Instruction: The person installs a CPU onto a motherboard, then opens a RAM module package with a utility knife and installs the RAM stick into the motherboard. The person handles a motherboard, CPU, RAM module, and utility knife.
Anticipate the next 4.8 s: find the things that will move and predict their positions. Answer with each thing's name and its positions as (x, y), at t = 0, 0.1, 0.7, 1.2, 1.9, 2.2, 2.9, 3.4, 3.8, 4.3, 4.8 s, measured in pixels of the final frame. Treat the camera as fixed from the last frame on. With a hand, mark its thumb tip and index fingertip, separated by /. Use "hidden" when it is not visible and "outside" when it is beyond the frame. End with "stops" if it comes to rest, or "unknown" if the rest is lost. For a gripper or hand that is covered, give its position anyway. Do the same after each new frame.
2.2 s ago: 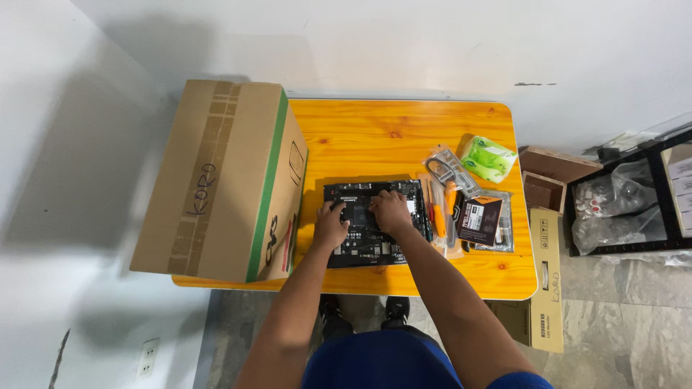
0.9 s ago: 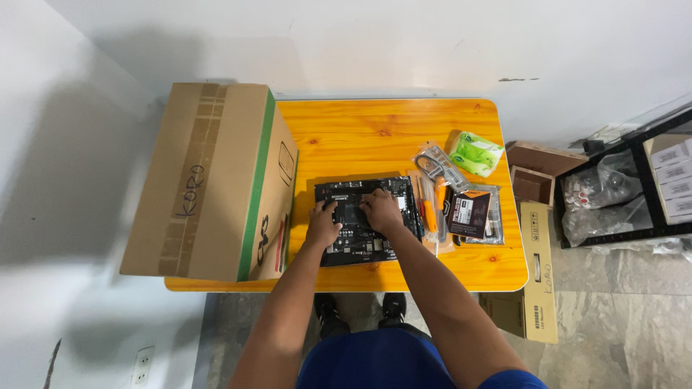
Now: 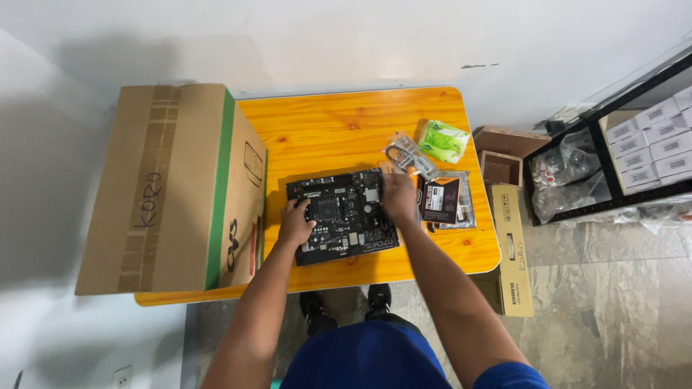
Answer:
square CPU chip: hidden hidden hidden hidden (361, 157) (330, 151) (326, 140) (327, 138) (324, 138) (330, 143) (330, 136)
clear plastic CPU clamshell: hidden hidden hidden hidden (361, 159) (331, 156) (326, 141) (325, 136) (324, 138) (332, 136) (333, 131)
left hand: (314, 223)/(308, 199) (314, 223)/(307, 199) (310, 224)/(303, 201) (312, 223)/(304, 200) (334, 153)/(356, 150) (310, 143)/(344, 138) (303, 131)/(330, 117) (305, 131)/(333, 118) (300, 134)/(330, 122) (304, 138)/(332, 127) (310, 135)/(337, 127)
right hand: (387, 178)/(387, 178) (427, 182)/(432, 180) (454, 194)/(469, 188) (455, 201)/(462, 202) (373, 168)/(376, 165) (338, 175)/(352, 154) (323, 181)/(323, 147) (331, 169)/(323, 143) (339, 170)/(321, 145) (339, 141)/(357, 128) (322, 148)/(343, 138)

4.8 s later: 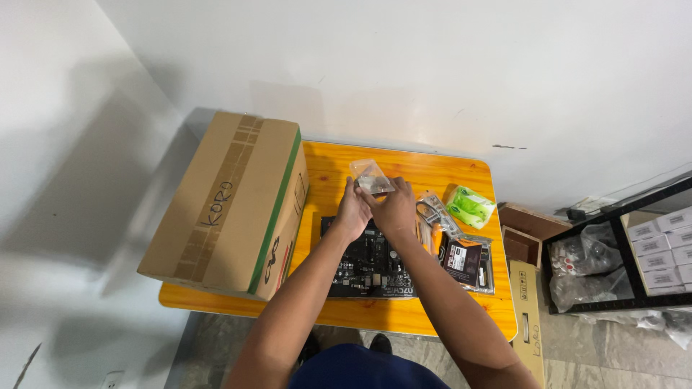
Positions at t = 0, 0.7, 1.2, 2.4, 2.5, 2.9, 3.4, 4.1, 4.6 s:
square CPU chip: (368, 183) (366, 180) (366, 180) (392, 200) (394, 197) (381, 192) (425, 205) (429, 202) (399, 187)
clear plastic CPU clamshell: (371, 178) (374, 180) (374, 179) (352, 178) (357, 182) (369, 187) (420, 218) (430, 273) (430, 258)
left hand: (349, 178)/(374, 177) (339, 170)/(371, 168) (341, 171)/(371, 169) (360, 183)/(354, 172) (364, 189)/(360, 175) (379, 202)/(372, 186) (428, 245)/(423, 222) (429, 255)/(425, 231) (389, 211)/(389, 164)
right hand: (360, 192)/(380, 186) (362, 190)/(373, 183) (361, 191)/(371, 184) (388, 202)/(397, 203) (390, 194)/(392, 198) (384, 186)/(378, 193) (435, 202)/(426, 203) (444, 197)/(420, 197) (411, 183)/(394, 183)

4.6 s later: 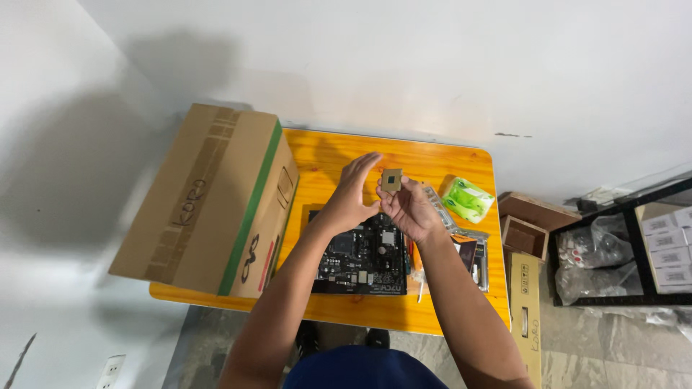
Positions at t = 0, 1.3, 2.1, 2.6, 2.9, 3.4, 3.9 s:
square CPU chip: (391, 179) (371, 182) (361, 184) (351, 198) (349, 228) (353, 241) (352, 241)
left hand: (380, 205)/(378, 156) (363, 189)/(367, 159) (347, 173)/(374, 177) (334, 186)/(361, 192) (316, 205)/(327, 206) (330, 234)/(328, 229) (333, 239)/(326, 231)
right hand: (403, 176)/(387, 176) (366, 201)/(375, 178) (365, 201)/(370, 175) (353, 213)/(354, 188) (352, 239)/(351, 219) (357, 251)/(353, 232) (357, 252)/(355, 235)

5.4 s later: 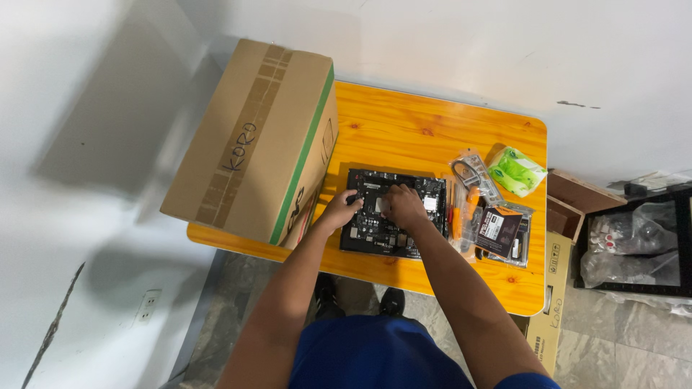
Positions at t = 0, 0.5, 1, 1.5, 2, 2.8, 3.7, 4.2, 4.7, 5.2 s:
left hand: (364, 201)/(356, 191) (365, 201)/(357, 191) (366, 201)/(358, 191) (364, 202)/(356, 193) (365, 202)/(357, 192) (365, 203)/(357, 193) (379, 207)/(345, 178) (379, 207)/(340, 186) stops
right hand: (385, 214)/(384, 201) (387, 214)/(385, 202) (387, 214)/(384, 203) (383, 217)/(384, 201) (384, 216)/(383, 201) (384, 211)/(385, 203) (396, 203)/(396, 191) (390, 204)/(391, 202) (391, 198)/(392, 197) (390, 209)/(392, 208)

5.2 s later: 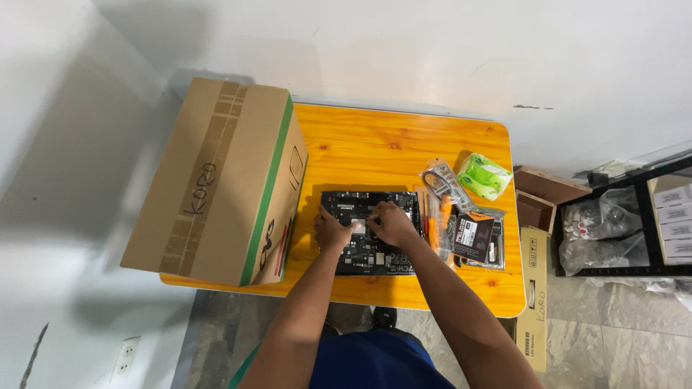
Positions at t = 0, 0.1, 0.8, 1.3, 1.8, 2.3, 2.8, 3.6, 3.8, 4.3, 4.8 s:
left hand: (358, 225)/(318, 207) (359, 225)/(319, 207) (358, 224)/(319, 207) (362, 219)/(316, 210) (360, 228)/(317, 208) (348, 204)/(314, 192) (354, 214)/(313, 199) (357, 213)/(311, 203) stops
right hand: (370, 223)/(371, 222) (371, 218)/(371, 218) (370, 221)/(371, 220) (370, 212)/(370, 212) (393, 209)/(398, 199) (403, 211)/(415, 198) (406, 209)/(413, 197) (371, 214)/(366, 211) (367, 211)/(367, 208) (367, 205)/(368, 205) (368, 202)/(369, 202)

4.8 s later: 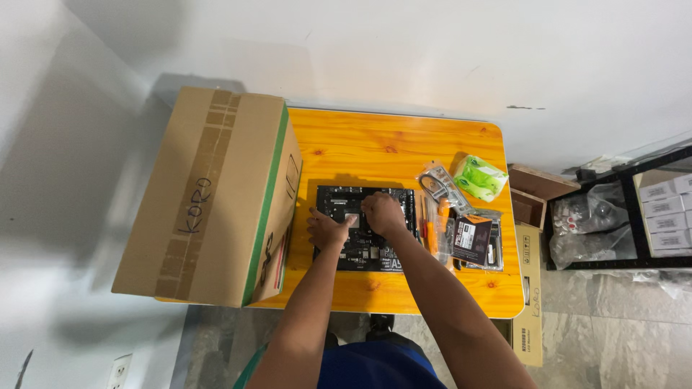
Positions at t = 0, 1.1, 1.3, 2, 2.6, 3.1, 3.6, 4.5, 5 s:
clear plastic CPU clamshell: (438, 242) (438, 242) (438, 242) (438, 242) (438, 242) (438, 242) (438, 230) (475, 139) (471, 142)
left hand: (354, 218)/(309, 210) (355, 217)/(308, 209) (355, 217)/(308, 209) (352, 218)/(307, 209) (348, 220)/(306, 208) (341, 217)/(303, 199) (345, 210)/(313, 188) (418, 200)/(415, 190) (437, 209)/(435, 195)
right hand: (363, 206)/(365, 206) (365, 221)/(364, 221) (365, 227)/(363, 225) (355, 241)/(363, 232) (347, 240)/(357, 224) (423, 225)/(438, 220) (413, 232)/(442, 223) (462, 150)/(468, 141) (466, 147)/(467, 140)

